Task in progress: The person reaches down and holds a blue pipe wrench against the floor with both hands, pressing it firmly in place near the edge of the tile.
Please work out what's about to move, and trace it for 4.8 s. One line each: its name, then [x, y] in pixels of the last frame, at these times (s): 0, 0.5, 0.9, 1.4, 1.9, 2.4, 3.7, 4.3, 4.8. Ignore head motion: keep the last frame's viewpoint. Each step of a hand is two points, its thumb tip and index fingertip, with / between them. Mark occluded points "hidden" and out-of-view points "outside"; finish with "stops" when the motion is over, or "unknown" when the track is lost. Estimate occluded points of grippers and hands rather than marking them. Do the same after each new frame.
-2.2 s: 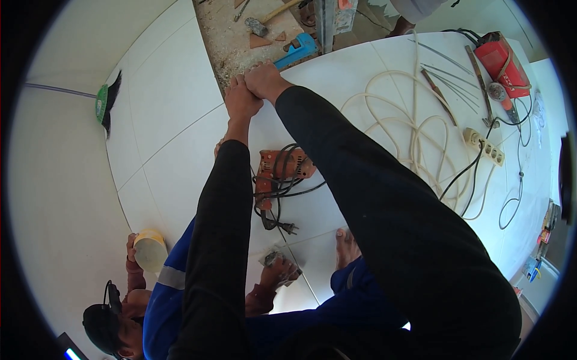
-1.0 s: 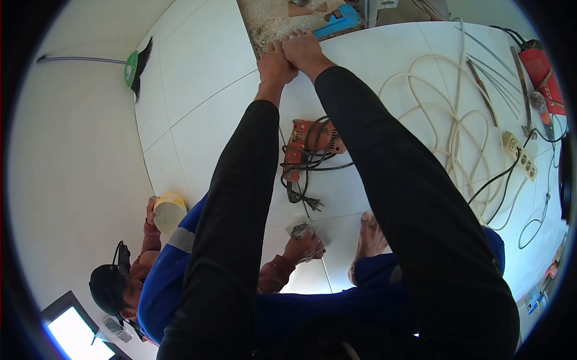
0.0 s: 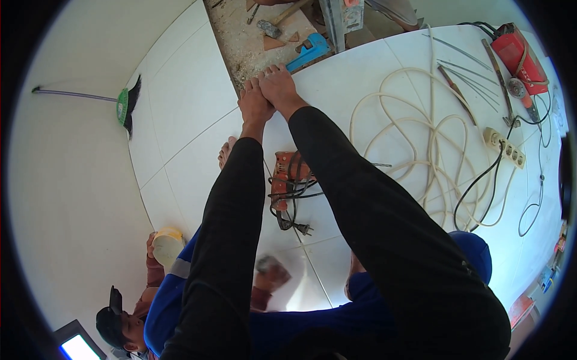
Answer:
left hand: [275, 99]/[261, 79] [276, 98]/[260, 82] [276, 98]/[261, 81] [275, 99]/[260, 82] [275, 98]/[261, 82] [276, 97]/[262, 81] [277, 117]/[262, 82] stops

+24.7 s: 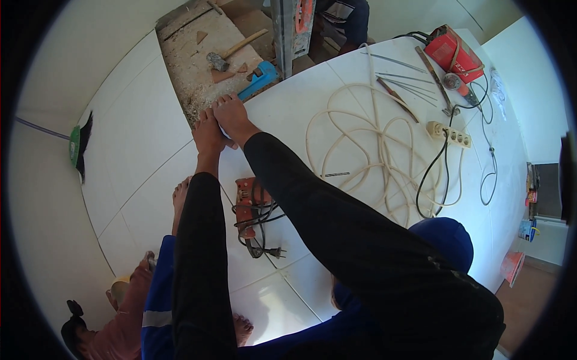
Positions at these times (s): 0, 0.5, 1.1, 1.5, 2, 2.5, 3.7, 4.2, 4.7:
left hand: [225, 130]/[212, 112] [226, 132]/[213, 112] [226, 133]/[213, 113] [227, 133]/[214, 113] [226, 134]/[213, 112] [227, 134]/[214, 112] [231, 142]/[215, 112] stops

